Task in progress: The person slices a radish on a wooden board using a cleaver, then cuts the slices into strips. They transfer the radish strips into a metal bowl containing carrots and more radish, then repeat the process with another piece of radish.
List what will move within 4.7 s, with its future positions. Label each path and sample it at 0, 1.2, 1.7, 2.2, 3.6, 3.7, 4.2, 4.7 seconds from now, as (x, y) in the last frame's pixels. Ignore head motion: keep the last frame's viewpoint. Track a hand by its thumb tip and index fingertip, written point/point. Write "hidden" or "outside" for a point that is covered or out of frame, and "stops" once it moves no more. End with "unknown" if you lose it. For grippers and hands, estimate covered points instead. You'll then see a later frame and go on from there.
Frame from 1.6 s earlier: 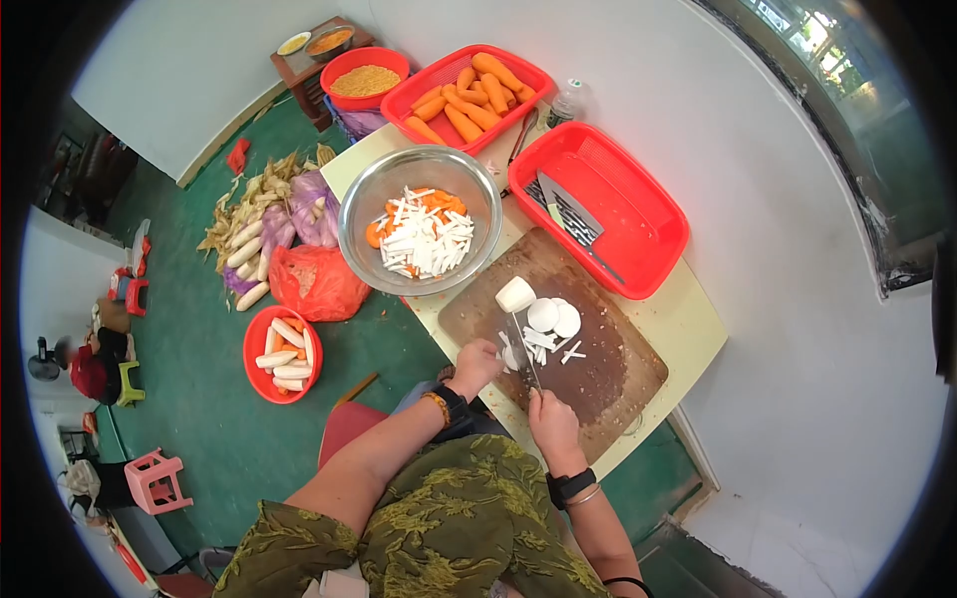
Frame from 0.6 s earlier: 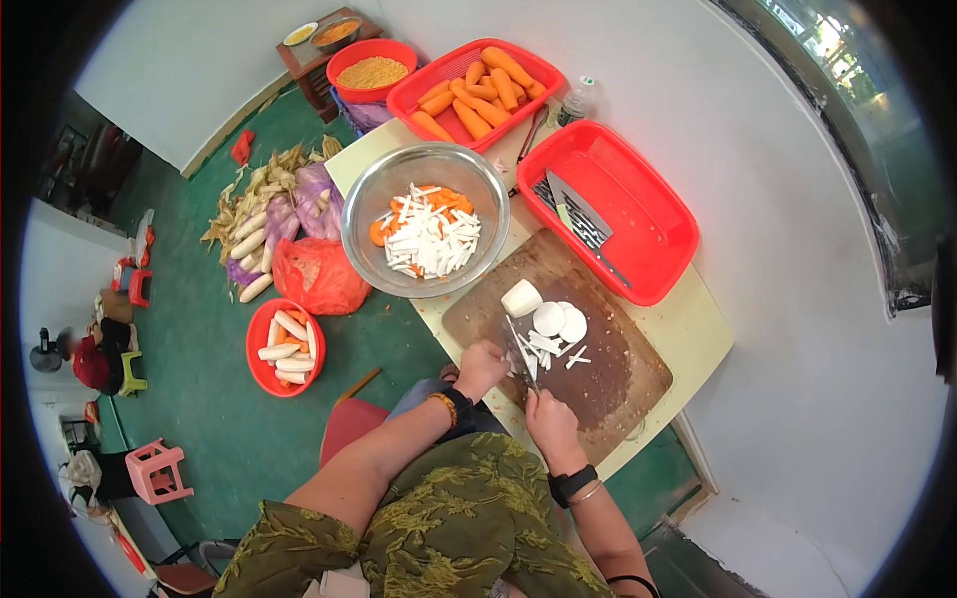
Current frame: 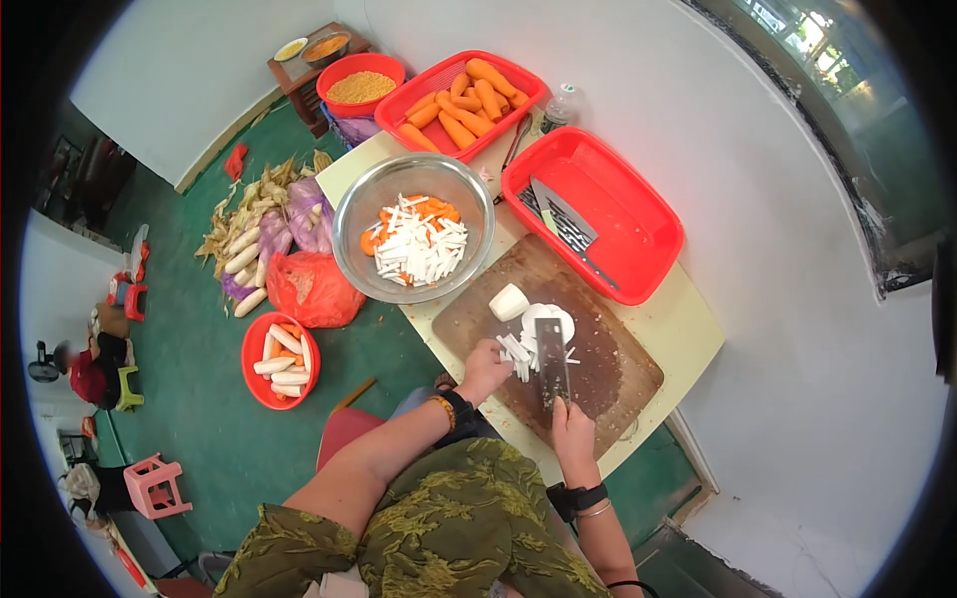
steel cleaver: (552, 362) (554, 388) (551, 396) (580, 390) (480, 254) (489, 251) (531, 339) (434, 297)
bunch of white radish strips: (520, 351) (544, 351) (548, 357) (579, 349) (424, 239) (424, 245) hidden hidden
left hand: (514, 364)/(499, 348) (554, 361)/(532, 335) (564, 371)/(540, 341) (591, 363)/(574, 333) (420, 254)/(418, 239) (408, 248)/(403, 234) (511, 313)/(519, 288) (450, 331)/(462, 309)
right hand: (559, 400)/(562, 414) (553, 409)/(546, 426) (551, 416)/(544, 433) (571, 414)/(560, 431) (492, 286)/(486, 312) (495, 300)/(498, 305) (529, 368)/(542, 355) (474, 338)/(473, 322)

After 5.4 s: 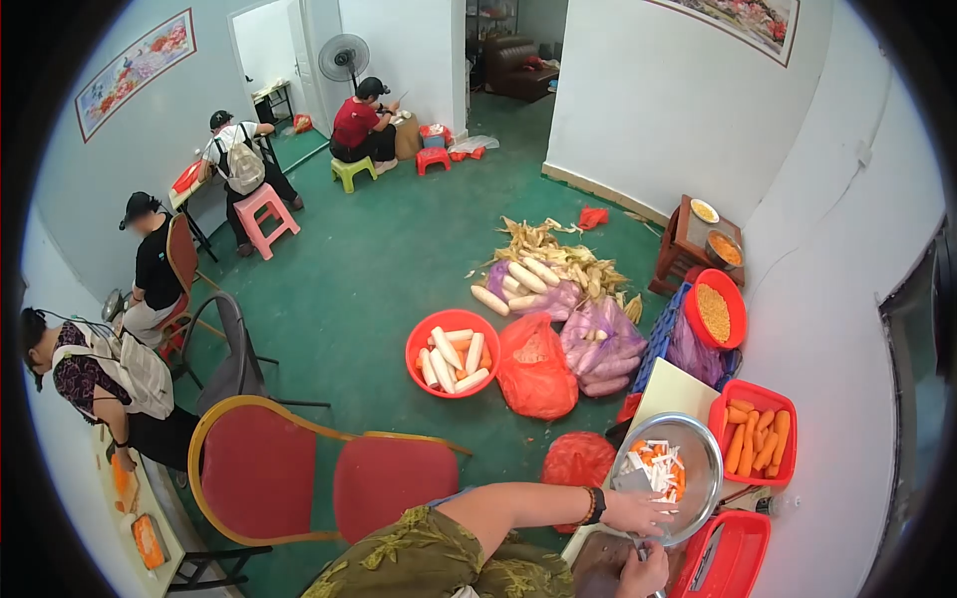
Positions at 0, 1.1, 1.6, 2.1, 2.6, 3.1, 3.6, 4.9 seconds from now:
steel cleaver: (637, 501) (642, 527) (648, 544) (650, 553) (653, 585) outside outside outside
left hand: (640, 536)/(657, 532) (652, 498)/(666, 499) (652, 513)/(667, 509) (672, 505)/(689, 478) (671, 484)/(689, 472) outside outside outside
right hand: (638, 549)/(649, 541) (625, 557)/(639, 556) (629, 574)/(643, 575) (628, 585)/(641, 587) outside outside outside outside

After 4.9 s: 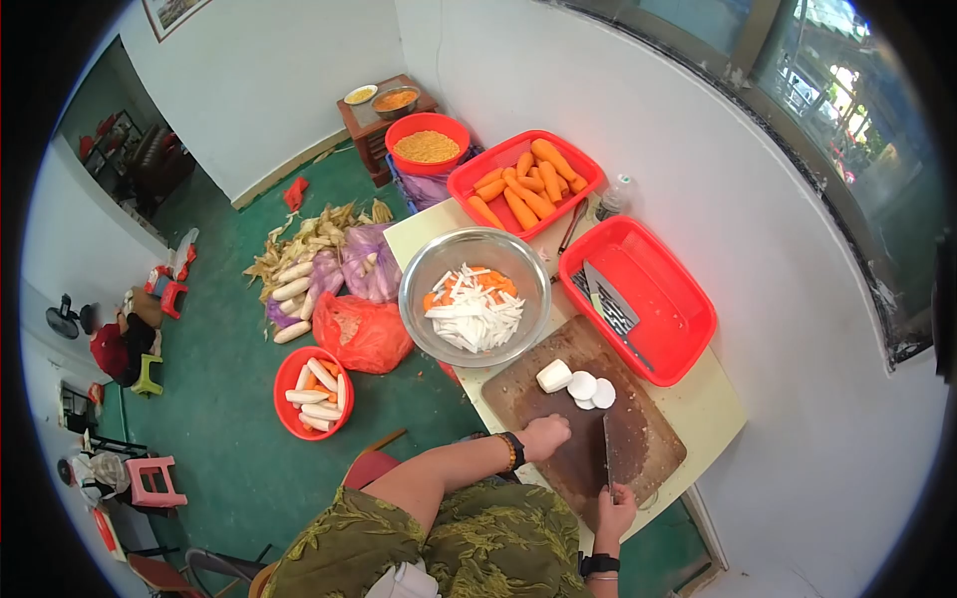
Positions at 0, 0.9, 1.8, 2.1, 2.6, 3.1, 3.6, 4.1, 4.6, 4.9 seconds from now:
steel cleaver: (609, 451) (616, 448) (628, 451) (633, 451) (625, 442) (582, 438) (573, 438) (569, 430) (574, 438) (568, 427)
stack of white radish slices: (582, 386) (582, 386) (604, 398) (602, 396) (556, 432) stops
left hand: (550, 445)/(557, 442) (578, 392)/(601, 363) (592, 408)/(614, 390) (595, 413)/(612, 385) (553, 449)/(565, 418) (551, 447)/(559, 428) (550, 446)/(555, 436) stops
right hand: (606, 488)/(613, 487) (609, 487)/(614, 488) (621, 488)/(622, 488) (625, 487)/(627, 488) (622, 475)/(624, 475) (589, 471)/(592, 469) (582, 471)/(587, 474) (577, 462)/(582, 465) (582, 471)/(587, 475) (575, 459)/(580, 464)

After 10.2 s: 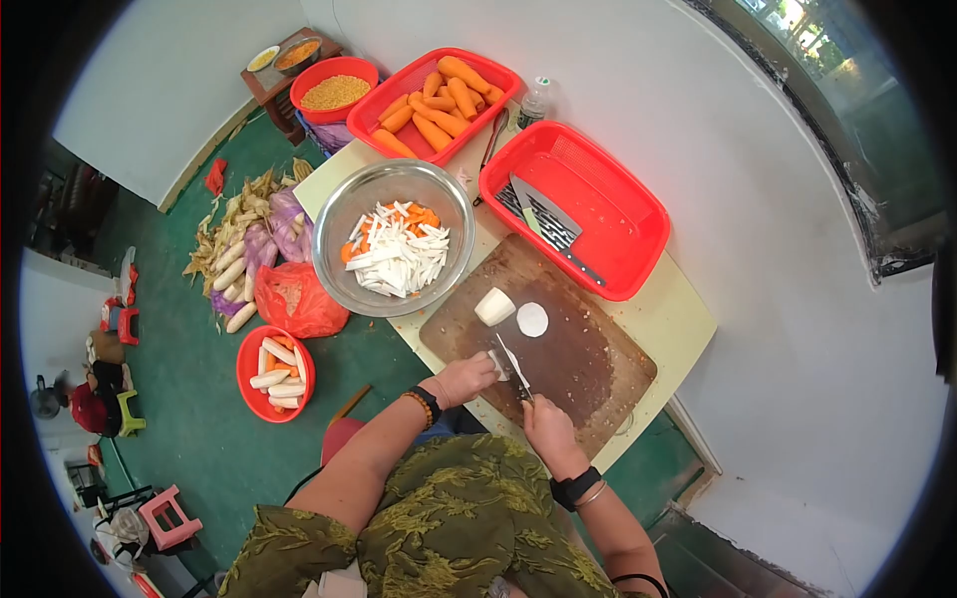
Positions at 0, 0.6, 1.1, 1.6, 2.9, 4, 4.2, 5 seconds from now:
steel cleaver: (513, 369) (508, 362) (513, 374) (509, 363) (506, 365) (502, 366) (501, 366) (495, 358)

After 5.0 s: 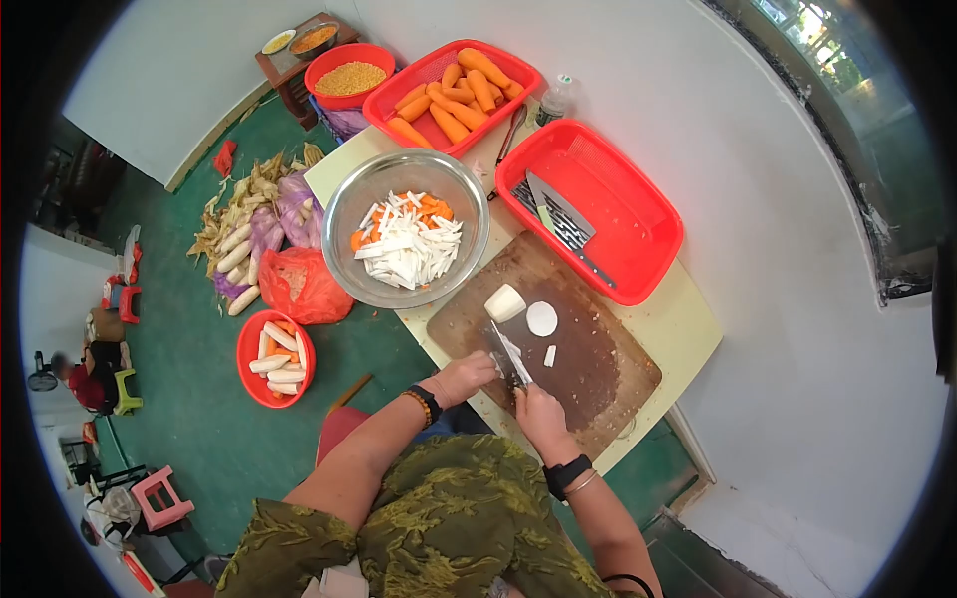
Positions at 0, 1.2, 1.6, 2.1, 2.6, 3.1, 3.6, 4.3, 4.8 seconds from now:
steel cleaver: (502, 356) (502, 361) (531, 367) (530, 365) (488, 313) (453, 274) (460, 275) (437, 284) (454, 288)
stack of white radish slices: (511, 359) (514, 360) (513, 363) (513, 363) (464, 301) (434, 260) (444, 266) (403, 274) (416, 275)
left hand: (483, 378)/(498, 375) (482, 378)/(496, 374) (493, 375)/(502, 367) (466, 294)/(469, 284) (446, 300)/(452, 263) (427, 289)/(441, 268) (429, 284)/(443, 258) (398, 249)/(404, 241) (412, 279)/(420, 242)
right hand: (518, 392)/(527, 398) (517, 396)/(528, 401) (542, 403)/(551, 411) (543, 404)/(550, 404) (487, 336)/(491, 331) (458, 299)/(459, 292) (464, 297)/(464, 296) (468, 317)/(469, 315) (485, 319)/(486, 319)

